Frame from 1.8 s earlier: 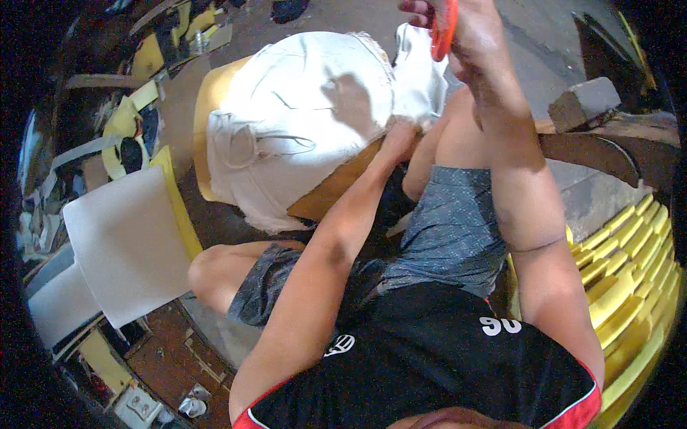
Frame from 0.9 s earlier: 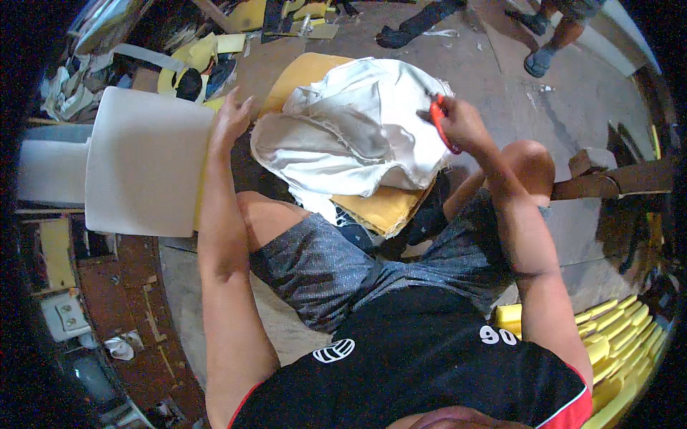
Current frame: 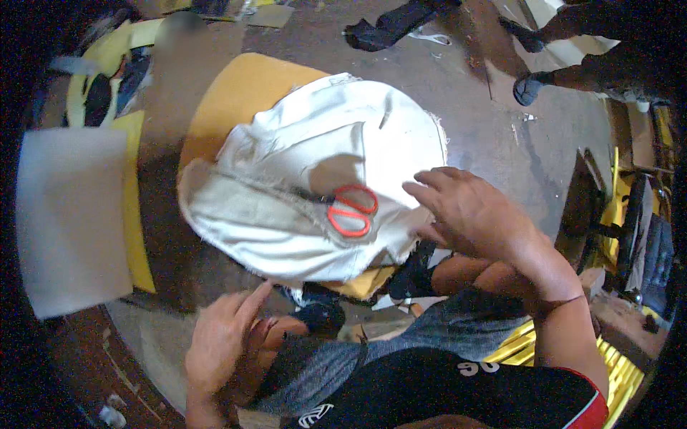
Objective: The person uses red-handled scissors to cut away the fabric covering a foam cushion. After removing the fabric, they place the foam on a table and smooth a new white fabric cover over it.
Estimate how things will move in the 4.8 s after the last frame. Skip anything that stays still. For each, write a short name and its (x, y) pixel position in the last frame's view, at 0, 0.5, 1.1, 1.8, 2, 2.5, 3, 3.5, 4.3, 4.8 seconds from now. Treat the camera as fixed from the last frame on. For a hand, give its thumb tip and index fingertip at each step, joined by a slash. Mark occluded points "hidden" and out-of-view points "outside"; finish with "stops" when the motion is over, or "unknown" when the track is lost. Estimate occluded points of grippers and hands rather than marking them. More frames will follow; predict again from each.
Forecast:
left hand: (268, 324)/(264, 289) (334, 249)/(328, 228) (167, 335)/(165, 309) (126, 112)/(155, 185) unknown
right hand: (419, 235)/(409, 191) (410, 225)/(415, 207) (585, 255)/(578, 252) (588, 114)/(583, 125) (595, 56)/(589, 67) unknown

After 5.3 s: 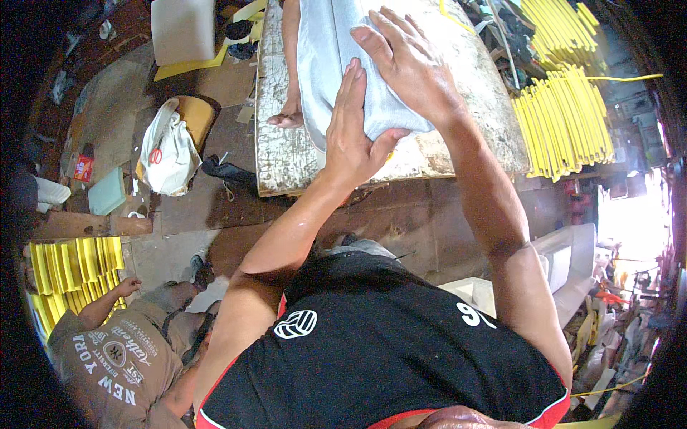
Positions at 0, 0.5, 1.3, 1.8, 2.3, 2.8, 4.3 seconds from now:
large cushion with white cover: (360, 70) (350, 49) (346, 53) (343, 61) (343, 53) (337, 61) (290, 83)
left hand: (402, 127)/(359, 71) (349, 125)/(323, 116) (310, 147)/(306, 140) (319, 134)/(324, 130) (335, 110)/(334, 103) (332, 130)/(312, 111) (299, 125)/(291, 113)
right hand: (364, 40)/(381, 14) (373, 102)/(333, 83) (349, 109)/(333, 99) (360, 104)/(346, 97) (365, 115)/(348, 100) (355, 137)/(343, 110) (384, 122)/(390, 119)

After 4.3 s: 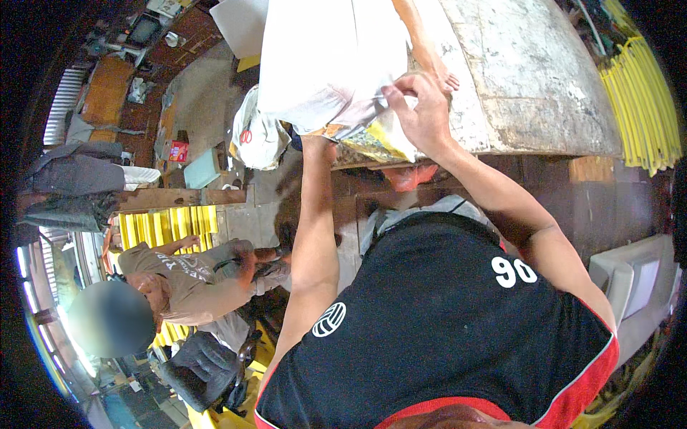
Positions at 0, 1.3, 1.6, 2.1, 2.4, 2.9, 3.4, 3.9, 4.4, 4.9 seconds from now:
large cushion with white cover: (335, 64) (367, 74) (361, 71) (372, 67) (379, 55) (347, 57) (354, 56) (358, 74) (379, 45) (370, 27)
left hand: (329, 102)/(325, 92) (352, 110)/(346, 98) (339, 124)/(349, 127) (360, 130)/(369, 134) (353, 110)/(354, 108) (344, 123)/(339, 116) (340, 133)/(334, 120) (351, 135)/(358, 143) (363, 133)/(364, 136) (358, 121)/(361, 122)
right hand: (391, 87)/(404, 83) (403, 143)/(409, 138) (401, 131)/(409, 128) (413, 138)/(411, 130) (422, 97)/(414, 98) (401, 94)/(395, 97) (406, 122)/(407, 124) (406, 133)/(404, 137) (418, 135)/(417, 137) (417, 133)/(417, 129)

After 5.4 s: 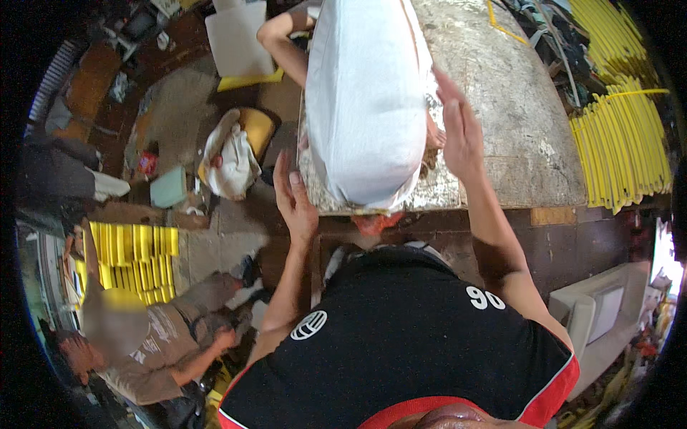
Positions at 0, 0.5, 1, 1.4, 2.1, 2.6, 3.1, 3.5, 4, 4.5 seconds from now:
large cushion with white cover: (367, 102) (335, 115) (329, 116) (352, 118) (328, 125) (352, 108) (349, 88) (350, 107) (321, 138) (338, 147)
left hand: (298, 174)/(281, 155) (352, 175)/(317, 124) (365, 180)/(345, 123) (393, 189)/(359, 144) (309, 200)/(268, 146) (323, 180)/(335, 174) (335, 49)/(348, 35) (331, 96)/(343, 90) (250, 78)/(263, 57) (329, 187)/(339, 190)
right hand: (441, 102)/(433, 77) (391, 124)/(363, 94) (367, 185)/(352, 126) (371, 183)/(358, 155) (344, 190)/(368, 114) (344, 173)/(340, 145) (316, 178)/(307, 163) (394, 101)/(396, 56) (370, 205)/(370, 189) (385, 211)/(383, 206)

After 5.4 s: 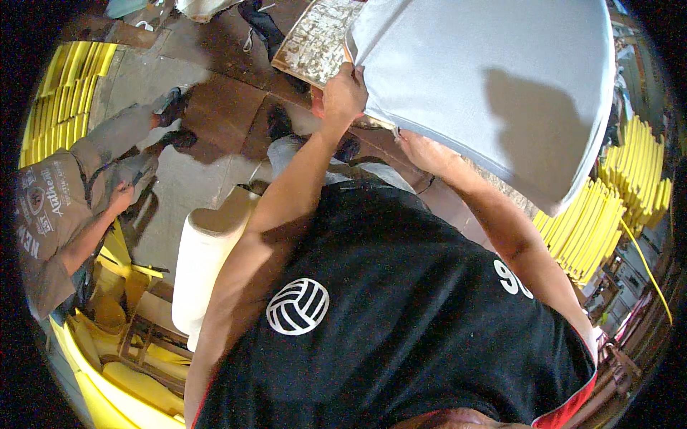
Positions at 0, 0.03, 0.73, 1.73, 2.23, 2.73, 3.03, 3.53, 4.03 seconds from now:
large cushion with white cover: (483, 86) (483, 82) (469, 60) (414, 36) (453, 20) (536, 28) (549, 28) (526, 38) (524, 32)
left hand: (360, 67)/(352, 75) (359, 66)/(351, 75) (352, 67)/(343, 71) (325, 55)/(323, 55) (341, 60)/(330, 58) (506, 82)/(515, 27) (545, 156)/(570, 138) (567, 4)/outside outside
right hand: (404, 141)/(406, 131) (405, 142)/(406, 132) (395, 136)/(398, 135) (381, 95)/(382, 96) (647, 113)/(649, 100) (601, 68)/(600, 63) (606, 97)/(587, 71) (587, 12)/(580, 6) unknown

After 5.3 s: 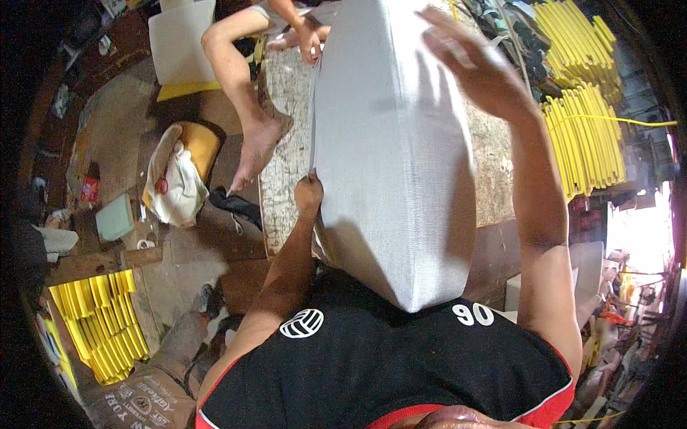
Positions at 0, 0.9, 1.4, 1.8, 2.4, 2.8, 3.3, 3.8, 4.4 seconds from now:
large cushion with white cover: (395, 161) (387, 145) (399, 145) (414, 154) (397, 139) (390, 147) (399, 157) (411, 177) (394, 190)
left hand: (313, 170)/(311, 181) (312, 174)/(313, 186) (324, 115)/(322, 128) (326, 120)/(324, 131) (327, 122)/(326, 132) (325, 145)/(315, 153) (321, 163)/(314, 171) (325, 166)/(319, 172) (314, 204)/(321, 210)
right hand: (435, 44)/(427, 11) outside outside outside outside (319, 153)/(342, 110) (486, 39)/(463, 26) (464, 201)/(448, 121) (401, 240)/(398, 199)

